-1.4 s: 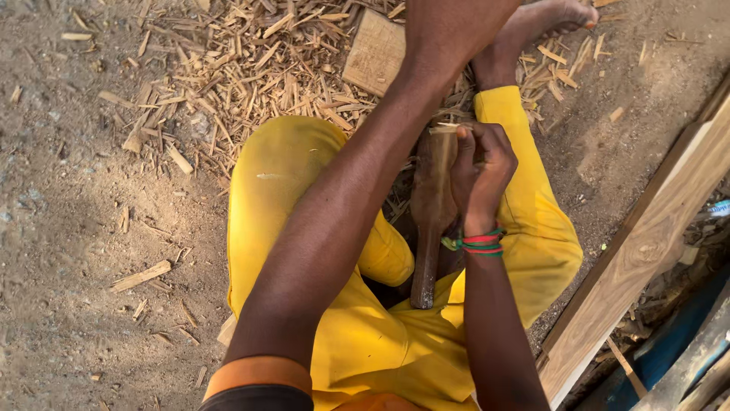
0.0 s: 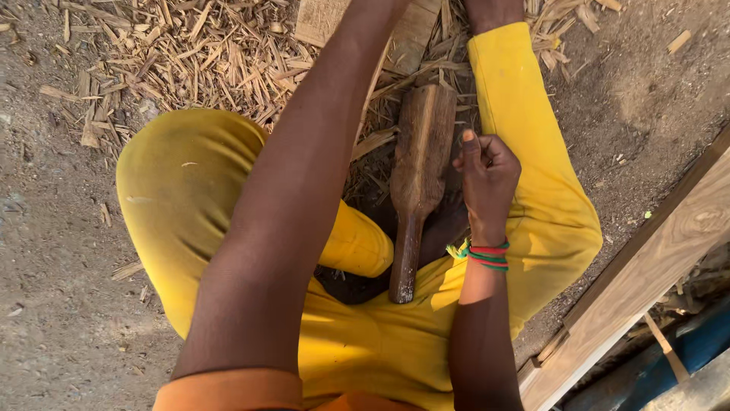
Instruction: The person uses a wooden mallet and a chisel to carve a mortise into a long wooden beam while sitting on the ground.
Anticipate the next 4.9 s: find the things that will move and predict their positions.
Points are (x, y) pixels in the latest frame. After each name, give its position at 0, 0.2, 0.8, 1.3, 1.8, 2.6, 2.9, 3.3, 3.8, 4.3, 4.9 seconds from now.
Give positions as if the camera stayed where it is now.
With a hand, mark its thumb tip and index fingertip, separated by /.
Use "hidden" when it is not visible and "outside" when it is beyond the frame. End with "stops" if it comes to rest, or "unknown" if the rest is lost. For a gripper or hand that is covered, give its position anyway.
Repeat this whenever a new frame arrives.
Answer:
wooden mallet: (417, 180) (417, 180) (417, 180) (417, 180) (429, 167) (442, 176) (486, 195) outside (726, 408) (480, 197) (420, 193)
chisel with round handle: hidden hidden hidden (361, 51) (363, 21) outside outside (407, 32) (400, 31) (400, 27) (335, 217)
right hand: (467, 137)/(462, 159) (460, 140)/(457, 162) (458, 142)/(452, 163) (449, 155)/(466, 141) (424, 171)/(460, 146) (434, 172)/(461, 147) (458, 215)/(521, 165) (527, 296)/outside (590, 322)/outside (446, 228)/(520, 171) (411, 196)/(427, 175)

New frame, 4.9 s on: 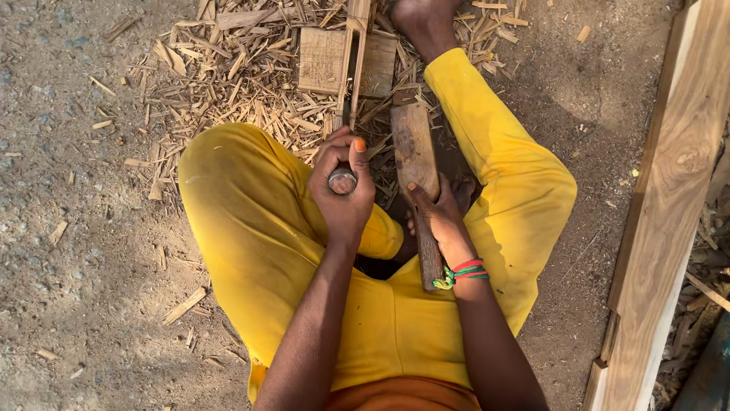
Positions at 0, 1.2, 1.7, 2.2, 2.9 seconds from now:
wooden mallet: (419, 183) (474, 150) (342, 78) (382, 96) (426, 115)
chisel with round handle: (343, 169) (337, 50) hidden hidden (360, 80)
left hand: (360, 139)/(357, 157) (362, 24)/(340, 49) (349, 60)/(326, 42) (395, 62)/(369, 47) (386, 71)/(375, 85)
right hand: (411, 185)/(424, 174) (456, 184)/(506, 146) (365, 112)/(381, 33) unknown

